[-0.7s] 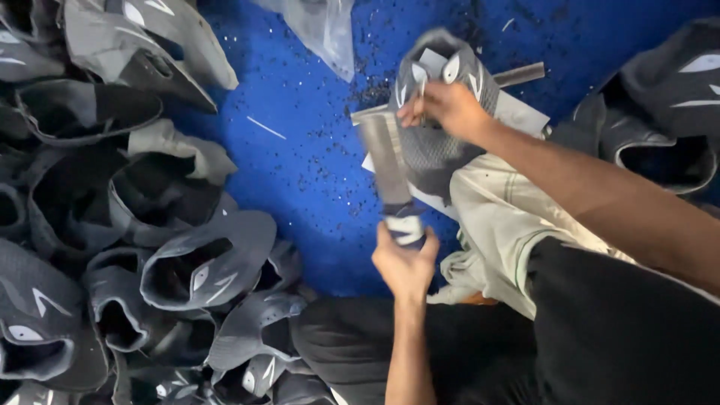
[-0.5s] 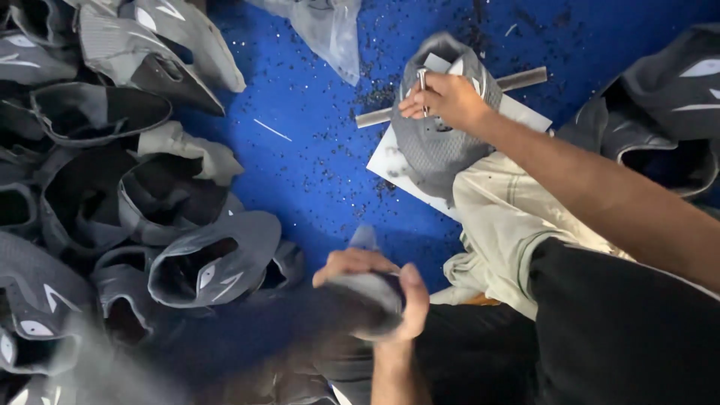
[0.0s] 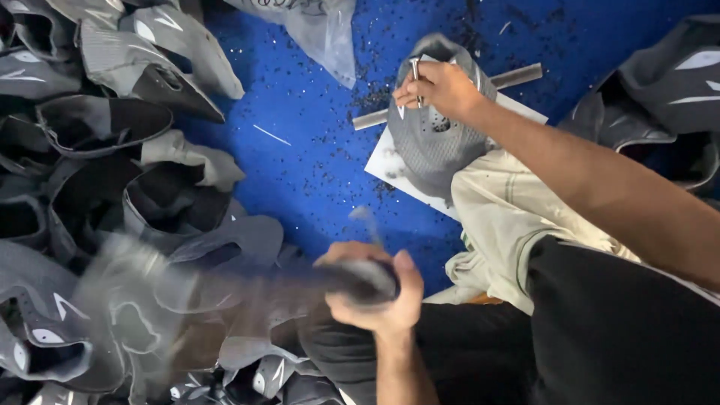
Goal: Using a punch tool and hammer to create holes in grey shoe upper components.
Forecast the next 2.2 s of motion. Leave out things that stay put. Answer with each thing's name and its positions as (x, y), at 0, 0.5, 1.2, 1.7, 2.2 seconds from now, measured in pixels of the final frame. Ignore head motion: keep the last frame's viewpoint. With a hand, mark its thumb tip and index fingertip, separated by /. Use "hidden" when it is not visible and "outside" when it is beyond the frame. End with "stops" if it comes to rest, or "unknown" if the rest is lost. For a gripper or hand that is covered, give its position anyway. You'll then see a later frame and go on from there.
flat metal hammer bar with wrapped handle: (231, 301) (262, 244) (356, 321) (444, 278) (444, 278)
small metal punch: (417, 82) (418, 75) (412, 73) (512, 37) (608, 36)
grey shoe upper with white markings: (441, 124) (441, 124) (441, 124) (441, 124) (215, 91)
left hand: (407, 250)/(368, 252) (413, 234)/(379, 239) (406, 218)/(377, 229) (400, 272)/(381, 274) (300, 172)/(309, 156)
right hand: (410, 87)/(405, 92) (411, 77)/(405, 83) (415, 81)/(409, 80) (501, 54)/(489, 48) (591, 39)/(585, 32)

